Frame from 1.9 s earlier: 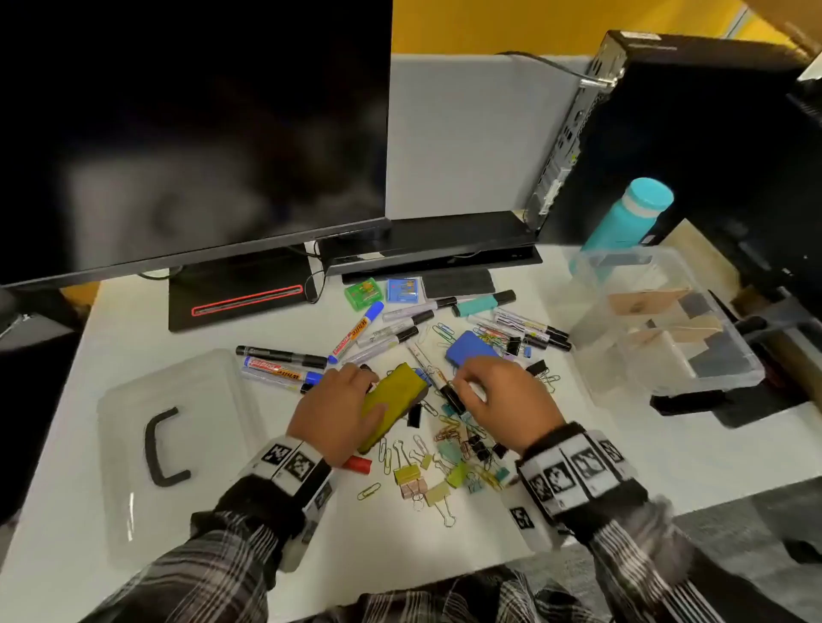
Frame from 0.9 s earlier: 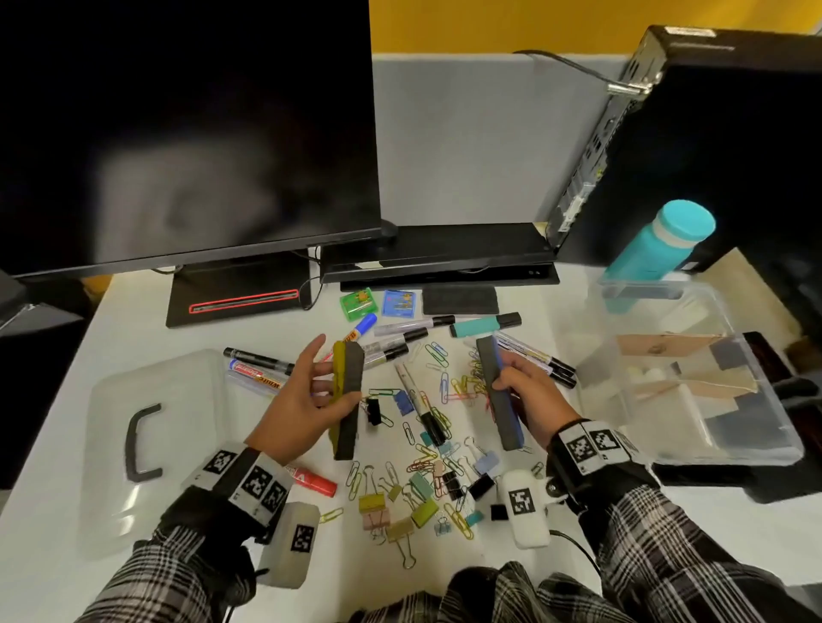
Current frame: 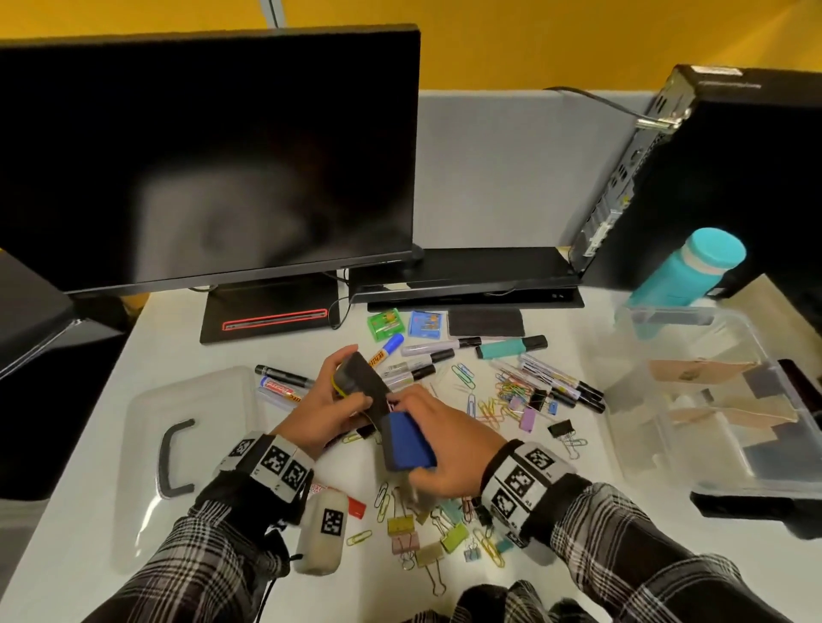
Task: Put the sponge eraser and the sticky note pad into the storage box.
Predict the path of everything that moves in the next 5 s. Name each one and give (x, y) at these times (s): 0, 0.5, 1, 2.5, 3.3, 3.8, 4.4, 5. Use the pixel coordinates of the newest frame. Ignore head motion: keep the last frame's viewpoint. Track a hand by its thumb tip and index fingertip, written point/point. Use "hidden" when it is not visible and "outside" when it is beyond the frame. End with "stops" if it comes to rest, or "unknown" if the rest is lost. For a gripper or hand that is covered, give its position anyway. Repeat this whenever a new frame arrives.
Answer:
yellow sponge eraser: (365, 392) (358, 402) (372, 416) (374, 400) (367, 414) (371, 410) (371, 403) (382, 432)
blue sponge eraser: (407, 441) (415, 435) (421, 406) (391, 391) (382, 401) (385, 398) (386, 391) (391, 429)
eraser with purple and orange label: (485, 322) (485, 322) (485, 322) (485, 322) (478, 320) (467, 342) (464, 345) (406, 413)
left hand: (368, 403)/(364, 349) (359, 413)/(347, 351) (375, 419)/(377, 372) (397, 382)/(375, 349) (381, 384)/(369, 360) (386, 380)/(370, 358) (384, 382)/(368, 348) (402, 391)/(400, 359)
right hand: (401, 473)/(389, 409) (407, 461)/(400, 404) (431, 377)/(410, 369) (439, 448)/(414, 418) (481, 334)/(479, 301) (475, 347)/(481, 311) (440, 361)/(460, 345) (395, 409)/(390, 352)

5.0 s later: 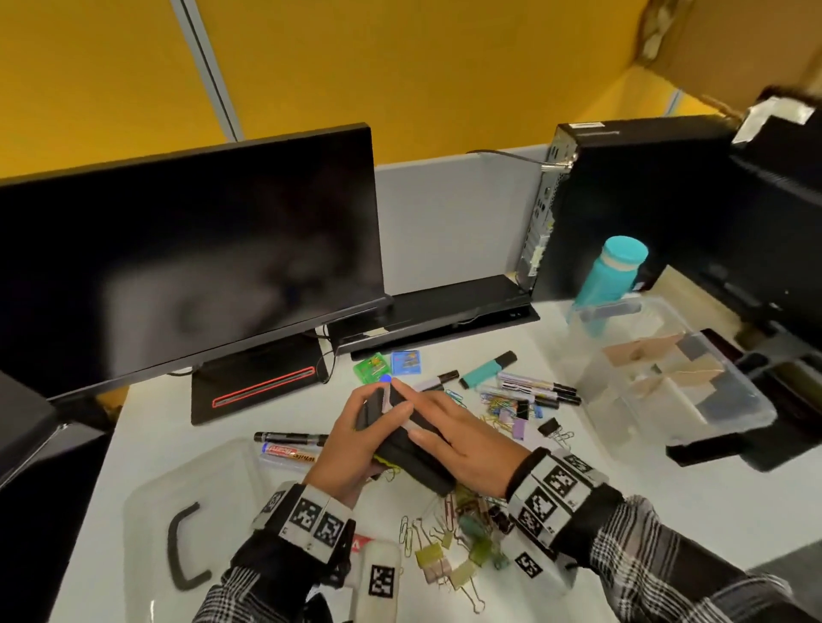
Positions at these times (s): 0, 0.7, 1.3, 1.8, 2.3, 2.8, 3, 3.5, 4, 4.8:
yellow sponge eraser: (401, 452) (526, 360) (598, 285) (634, 287) (621, 308) (616, 329) (619, 329) (606, 332) stops
blue sponge eraser: (410, 444) (533, 363) (604, 299) (641, 297) (627, 317) (622, 334) (622, 335) (610, 338) stops
eraser with purple and orange label: (417, 432) (551, 363) (625, 316) (663, 309) (649, 323) (639, 334) hidden hidden hidden hidden
left hand: (411, 410)/(401, 387) (525, 312)/(489, 303) (594, 272)/(577, 281) (636, 292)/(613, 290) (622, 334)/(609, 298) (614, 332)/(598, 331) (616, 330)/(598, 333) (614, 335)/(587, 351) (562, 353)/(548, 323) (380, 370)/(365, 351)
right hand: (409, 427)/(393, 380) (533, 387)/(530, 347) (607, 344)/(624, 287) (671, 321)/(653, 280) (656, 336)/(638, 302) (640, 331)/(640, 297) (633, 326)/(637, 324) (624, 328)/(624, 346) (615, 305)/(610, 317) (414, 371)/(409, 349)

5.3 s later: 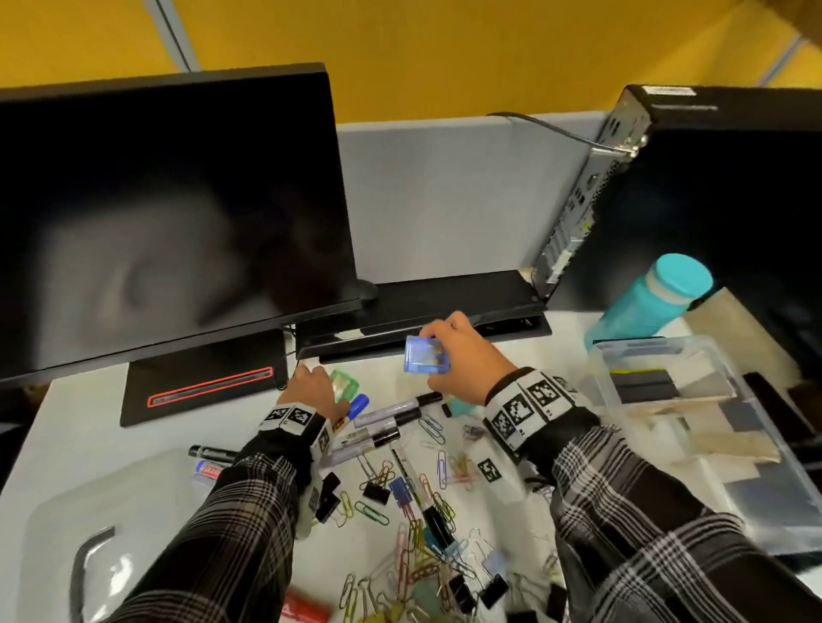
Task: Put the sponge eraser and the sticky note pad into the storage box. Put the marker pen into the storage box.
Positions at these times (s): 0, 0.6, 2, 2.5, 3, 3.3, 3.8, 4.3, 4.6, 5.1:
small blue box: (426, 355) (636, 367) (633, 393) stops
small green box: (342, 385) (354, 390) (683, 368) (662, 388) stops
bunch of thin black-capped pens: (543, 435) (543, 435) (543, 435) (543, 435) (543, 435) (503, 424) (506, 427) (520, 408) (667, 395) (645, 434)
pair of white markers with black caps: (369, 433) (369, 433) (369, 433) (369, 433) (369, 433) (376, 431) (373, 428) (381, 418) (406, 411) (423, 408)
left hand: (350, 400)/(320, 375) (368, 404)/(337, 383) (647, 413)/(621, 360) (648, 426)/(623, 367) (387, 429)/(386, 414) (362, 451)/(360, 425) (366, 439)/(360, 425) (369, 437)/(361, 429) (391, 436)/(387, 427) (420, 435)/(413, 428)
right hand: (434, 377)/(424, 340) (651, 390)/(658, 353) (691, 365)/(696, 359) (672, 366)/(679, 359) (530, 395)/(523, 394) (510, 425)/(514, 401) (501, 446)/(515, 415) (523, 432)/(517, 411) (663, 410)/(650, 395) (658, 437)/(644, 423)

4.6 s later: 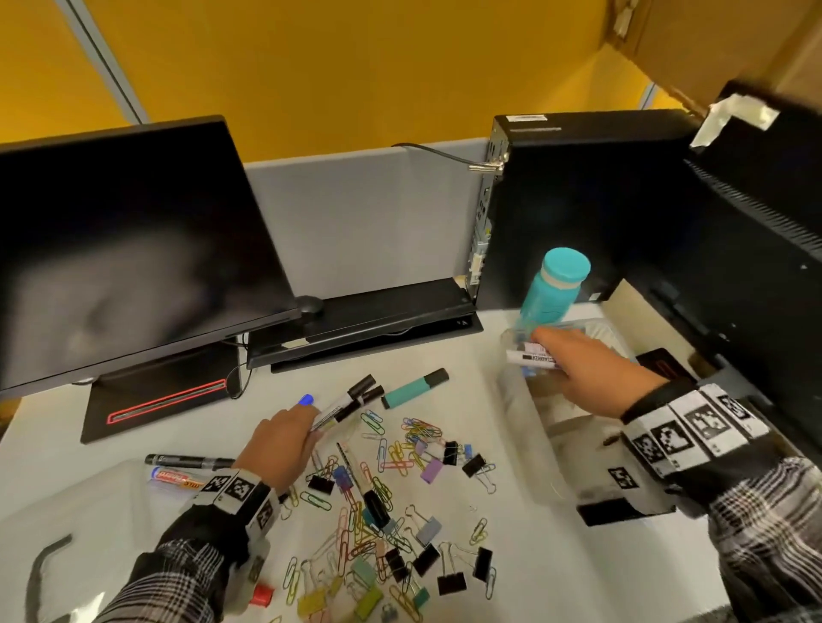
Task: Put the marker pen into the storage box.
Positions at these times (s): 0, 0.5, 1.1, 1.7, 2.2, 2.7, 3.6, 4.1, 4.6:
bunch of thin black-capped pens: (539, 358) (549, 404) (565, 410) (565, 410) (565, 410) (565, 410) (565, 410) (565, 410) hidden
pair of white markers with black caps: (343, 406) (358, 402) (532, 376) (558, 408) (565, 407) (565, 407) (565, 407) hidden hidden
teal highlighter: (415, 388) (415, 388) (415, 388) (415, 388) (415, 388) (410, 391) (345, 371) (532, 334) (564, 398)
lavender pen with black cap: (343, 404) (343, 404) (343, 404) (343, 404) (343, 404) (343, 404) (327, 377) (508, 337) (562, 414)
slim orange marker with blue cap: (298, 409) (298, 409) (298, 409) (298, 409) (298, 409) (278, 426) (249, 487) (331, 448) (369, 452)
long black pen: (256, 515) (256, 515) (256, 515) (256, 515) hidden hidden (235, 503) (322, 463) hidden
left hand: (324, 426)/(323, 420) (345, 420)/(342, 416) (518, 382)/(522, 368) (545, 396)/(572, 377) (283, 447)/(281, 428) (279, 428)/(278, 421) (255, 506)/(251, 486) (336, 457)/(334, 447) (372, 457)/(371, 453)
right hand: (535, 370)/(523, 359) (552, 402)/(545, 393) (616, 404)/(635, 369) (630, 407)/(637, 371) (422, 440)/(417, 398) (422, 403)/(414, 377) (356, 385)/(351, 360) (542, 347)/(534, 322) (570, 394)/(572, 387)

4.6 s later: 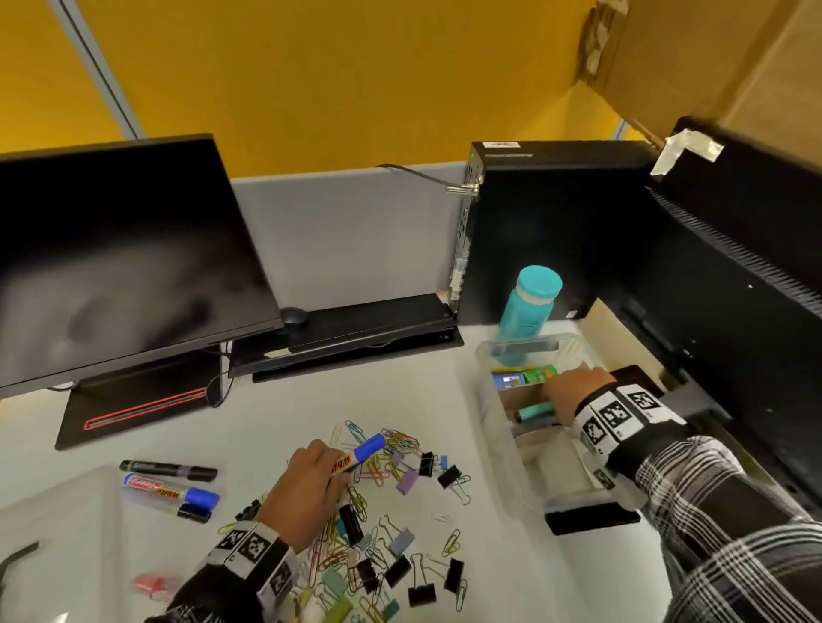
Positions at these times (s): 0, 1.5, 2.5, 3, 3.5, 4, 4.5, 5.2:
slim orange marker with blue cap: (347, 460) (544, 410) stops
red marker: (157, 586) (157, 586) (102, 519) (91, 533) (73, 529) (271, 487) (389, 449) (572, 399)
pale marker with black cap: (173, 506) (173, 506) (183, 513) (168, 537) (151, 517) (303, 477) (388, 433) (554, 417)
black whiteboard marker: (169, 470) (169, 470) (169, 470) (173, 468) (180, 471) (411, 379) (560, 357) (605, 331)
thick blue whiteboard marker: (171, 491) (171, 491) (171, 491) (172, 490) (173, 485) (405, 374) (554, 365) (600, 348)
pair of slim pens with black caps: (344, 511) (344, 511) (316, 451) (206, 464) hidden hidden hidden hidden
left hand: (350, 465)/(349, 462) (348, 473)/(363, 449) (142, 517)/(167, 492) (113, 569)/(131, 536) (119, 533)/(130, 508) (284, 496)/(292, 471) (382, 463)/(384, 443) (548, 413)/(536, 410)
right hand: (544, 405)/(548, 399) (533, 410)/(540, 370) (292, 468)/(301, 464) (185, 487)/(194, 459) (199, 483)/(201, 463) (439, 388)/(427, 372) (571, 389)/(560, 375) (606, 368)/(593, 360)

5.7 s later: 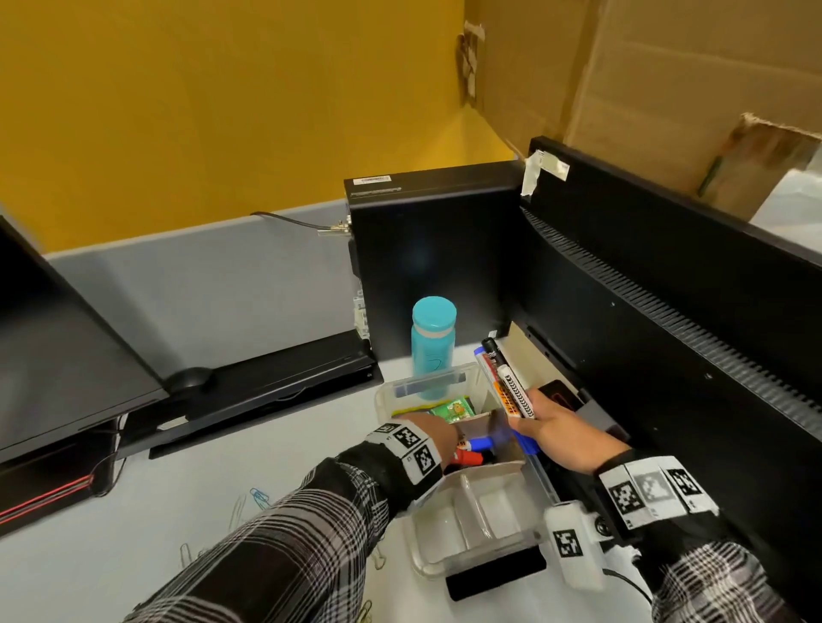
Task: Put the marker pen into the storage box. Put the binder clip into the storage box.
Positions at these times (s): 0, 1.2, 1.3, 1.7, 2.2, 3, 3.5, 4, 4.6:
red marker: (464, 456) (464, 450) (461, 450) (440, 464) (456, 447) (433, 454) hidden hidden hidden
black whiteboard marker: (509, 379) (506, 380) (504, 382) (481, 411) (492, 393) (455, 430) (444, 441) (434, 451) (434, 451)
thick blue whiteboard marker: (503, 394) (501, 396) (500, 398) (483, 416) (487, 387) (460, 442) (458, 453) (457, 465) hidden
black binder clip: outside outside outside outside outside outside outside outside (307, 614)
left hand: (458, 462)/(455, 440) (467, 449)/(468, 429) (460, 441)/(470, 422) (416, 448)/(410, 436) (437, 441)/(413, 417) (397, 454)/(389, 407) (267, 461)/(282, 434) (180, 617)/(185, 575) (188, 586)/(189, 549)
right hand: (507, 417)/(502, 402) (508, 416)/(504, 401) (506, 415)/(502, 400) (515, 419)/(502, 403) (518, 414)/(511, 394) (469, 444)/(463, 428) (409, 462)/(401, 457) outside/(298, 583) (298, 579)/(309, 580)

